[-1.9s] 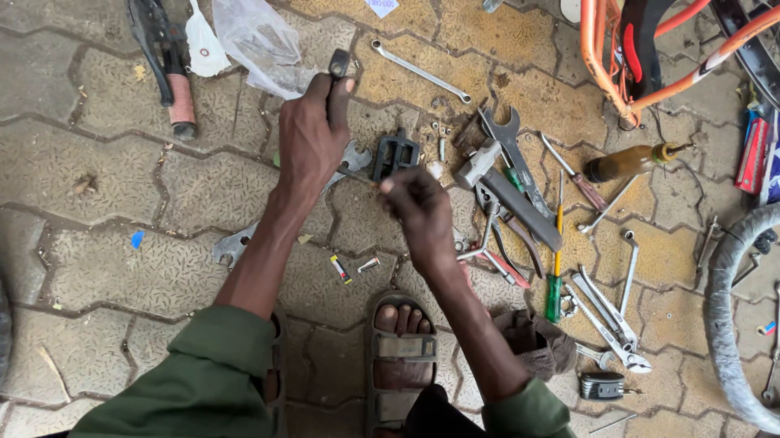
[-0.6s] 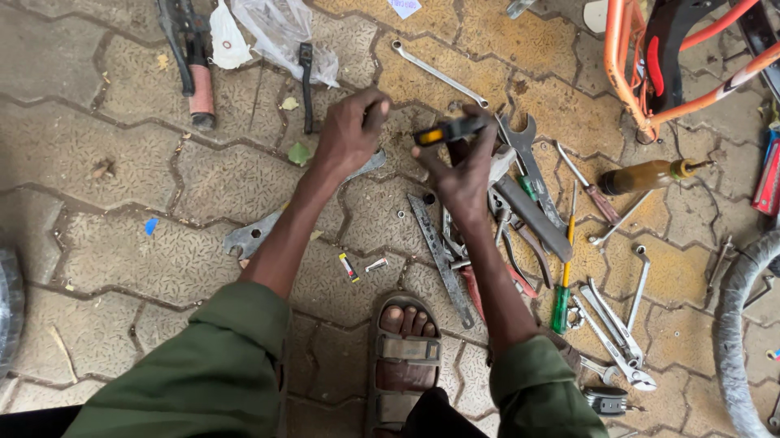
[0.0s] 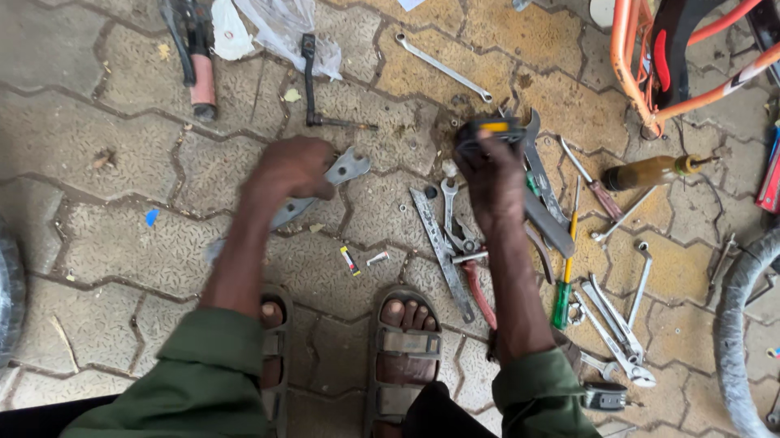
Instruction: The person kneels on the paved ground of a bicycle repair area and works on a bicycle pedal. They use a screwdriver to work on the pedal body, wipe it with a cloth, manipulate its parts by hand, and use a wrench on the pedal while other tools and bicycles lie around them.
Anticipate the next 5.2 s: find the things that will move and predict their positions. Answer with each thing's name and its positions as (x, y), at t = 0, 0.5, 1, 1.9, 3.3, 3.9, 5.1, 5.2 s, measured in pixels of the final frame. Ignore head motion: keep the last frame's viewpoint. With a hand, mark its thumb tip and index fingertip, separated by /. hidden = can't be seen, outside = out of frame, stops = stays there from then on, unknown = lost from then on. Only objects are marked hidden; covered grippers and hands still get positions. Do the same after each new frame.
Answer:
black bicycle pedal: (490, 134) (455, 142) (416, 135) (424, 131) (494, 183) (492, 159) (455, 143) (452, 141)
large flat double-ended wrench: (292, 207) (235, 224) stops
left hand: (322, 197)/(316, 177) (348, 133)/(333, 138) (402, 107)/(413, 112) (390, 111)/(423, 126) (497, 214)/(496, 150) (474, 175)/(468, 154) (429, 147)/(425, 132) (426, 145)/(423, 133)
right hand: (480, 138)/(505, 116) (469, 147)/(440, 137) (471, 142)/(475, 134) (416, 163)/(465, 143) (499, 180)/(484, 172) (516, 177)/(517, 174) (483, 165)/(486, 162) (479, 168)/(486, 159)

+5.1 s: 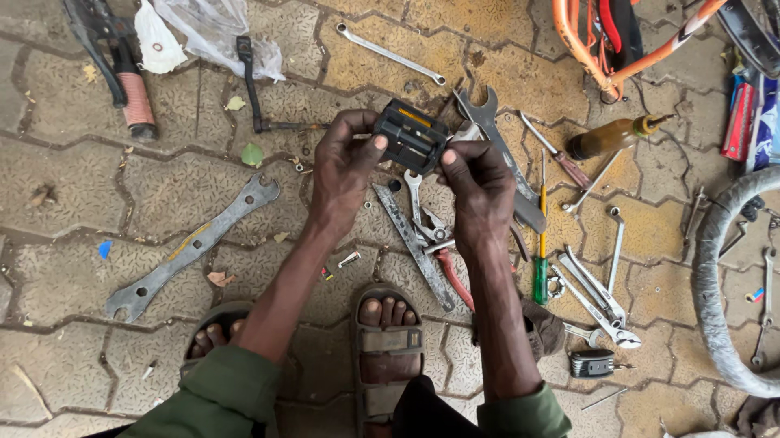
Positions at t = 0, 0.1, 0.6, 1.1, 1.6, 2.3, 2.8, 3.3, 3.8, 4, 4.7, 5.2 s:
black bicycle pedal: (411, 135) (407, 133) (399, 140) (389, 131) (391, 137) (383, 132) (380, 129) (382, 132) (383, 132) (385, 131) (459, 154) (391, 157)
left hand: (387, 141)/(381, 126) (383, 140)/(380, 128) (382, 139)/(376, 125) (371, 134)/(363, 124) (373, 138)/(347, 111) (363, 127)/(353, 114) (360, 129)/(351, 125) (363, 129)/(356, 123) (360, 129)/(356, 121) (366, 126)/(359, 117) (457, 166)/(444, 125) (378, 130)/(405, 142)
right hand: (444, 154)/(447, 150) (440, 157)/(446, 147) (439, 151)/(431, 164) (439, 145)/(426, 158) (423, 166)/(429, 155) (411, 162)/(421, 160) (426, 153)/(437, 142) (421, 153)/(419, 162) (420, 154)/(419, 157) (429, 158)/(428, 149) (448, 161)/(452, 141) (422, 136)/(414, 121)

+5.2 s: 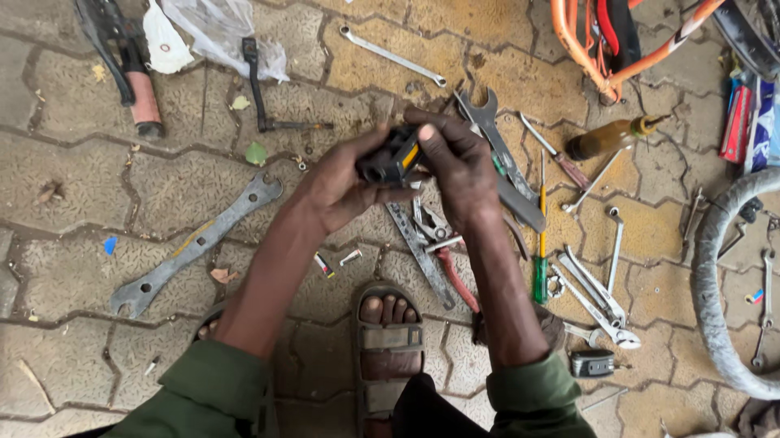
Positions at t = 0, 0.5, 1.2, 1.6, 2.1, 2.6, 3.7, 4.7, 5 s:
black bicycle pedal: (392, 156) (350, 124) (338, 125) (348, 126) (350, 122) (353, 127) (346, 134) (351, 140) (349, 140)
long flat metal bar tool: (417, 251) (417, 251) (420, 257) (400, 246) (401, 259) (402, 254) (414, 255) (422, 251) (412, 253)
left hand: (380, 129)/(406, 141) (313, 89)/(349, 95) (323, 98)/(333, 99) (327, 102)/(342, 103) (326, 103)/(335, 105) (330, 97)/(336, 100) (319, 120)/(333, 119) (328, 115)/(338, 119) (327, 122)/(337, 119)
right hand: (424, 135)/(415, 120) (488, 132)/(493, 126) (417, 188)/(417, 166) (383, 178)/(374, 153) (376, 173)/(369, 172) (377, 166)/(371, 178) (375, 170)/(361, 170) (379, 178)/(367, 167) (377, 176)/(363, 175)

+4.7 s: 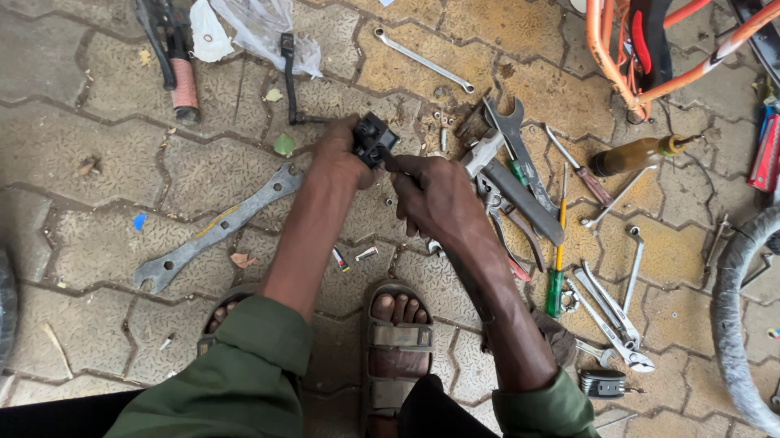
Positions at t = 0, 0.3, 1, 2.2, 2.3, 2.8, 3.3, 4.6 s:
black bicycle pedal: (374, 139) (373, 139) (371, 138) (376, 138) (374, 139) (377, 138) (377, 133) (342, 101)
long flat metal bar tool: (444, 243) (432, 245) (434, 247) (431, 245) (426, 245) (408, 175) (462, 307) (440, 254)
left hand: (354, 113)/(363, 117) (352, 120)/(362, 118) (356, 114)/(360, 118) (363, 110)/(372, 112) (356, 107)/(364, 111) (356, 116)/(364, 114) (363, 106)/(365, 107) (326, 71)/(333, 71)
right hand: (402, 175)/(390, 164) (399, 173)/(385, 171) (397, 173)/(385, 161) (400, 168)/(391, 167) (398, 172)/(388, 170) (412, 173)/(399, 164) (406, 177)/(398, 176) (435, 201)/(432, 203)

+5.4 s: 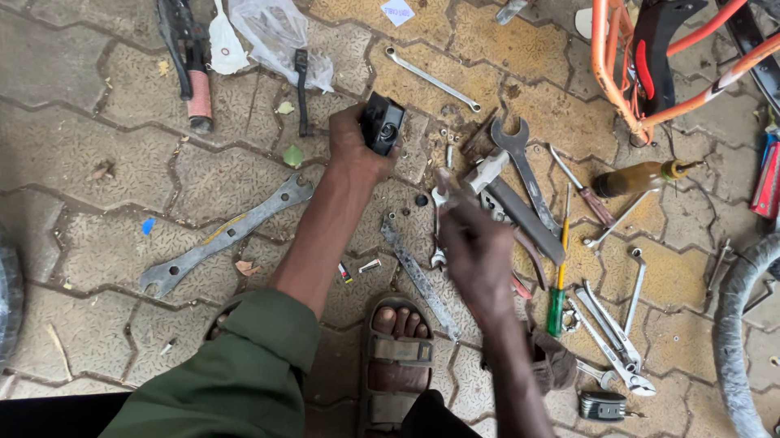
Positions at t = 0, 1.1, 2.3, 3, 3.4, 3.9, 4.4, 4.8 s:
black bicycle pedal: (383, 123) (372, 134) (375, 136) (376, 131) (375, 131) (368, 134) stops
short green-handled screwdriver: (448, 191) (393, 175) (393, 173) (397, 162) (394, 169) (389, 166) (394, 164) (390, 170)
left hand: (367, 100)/(372, 104) (360, 95)/(365, 104) (361, 106)/(362, 114) (354, 101)/(369, 99) (363, 87)/(366, 96) (355, 103)/(358, 106) (342, 108)/(358, 106) (359, 97)/(365, 104)
right hand: (453, 208)/(444, 195) (425, 207)/(403, 182) (432, 200)/(406, 177) (410, 208)/(404, 178) (415, 209)/(405, 167) (401, 209)/(399, 166) (406, 205)/(403, 165) (395, 216)/(403, 178)

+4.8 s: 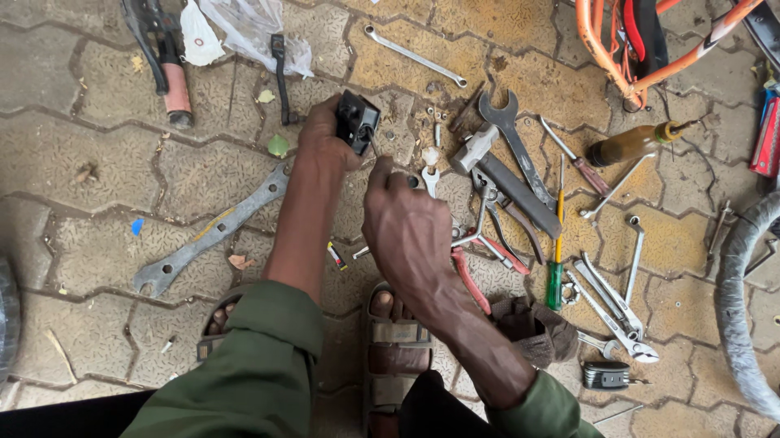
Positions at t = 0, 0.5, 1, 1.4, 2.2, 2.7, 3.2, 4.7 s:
short green-handled screwdriver: (377, 153) (379, 151) (382, 150) (379, 147) (383, 155) (384, 151) (387, 154) (395, 157)
left hand: (343, 81)/(349, 88) (337, 86)/(346, 94) (349, 90)/(348, 93) (339, 97)/(343, 101) (337, 93)/(345, 85) (345, 105)/(355, 100) (347, 99)/(353, 96) (343, 89)/(350, 91)
right hand: (386, 199)/(391, 160) (404, 196)/(392, 153) (409, 186)/(394, 151) (404, 193)/(395, 147) (403, 183)/(392, 160) (403, 185)/(391, 157) (405, 188)/(395, 156) (411, 179)/(402, 156)

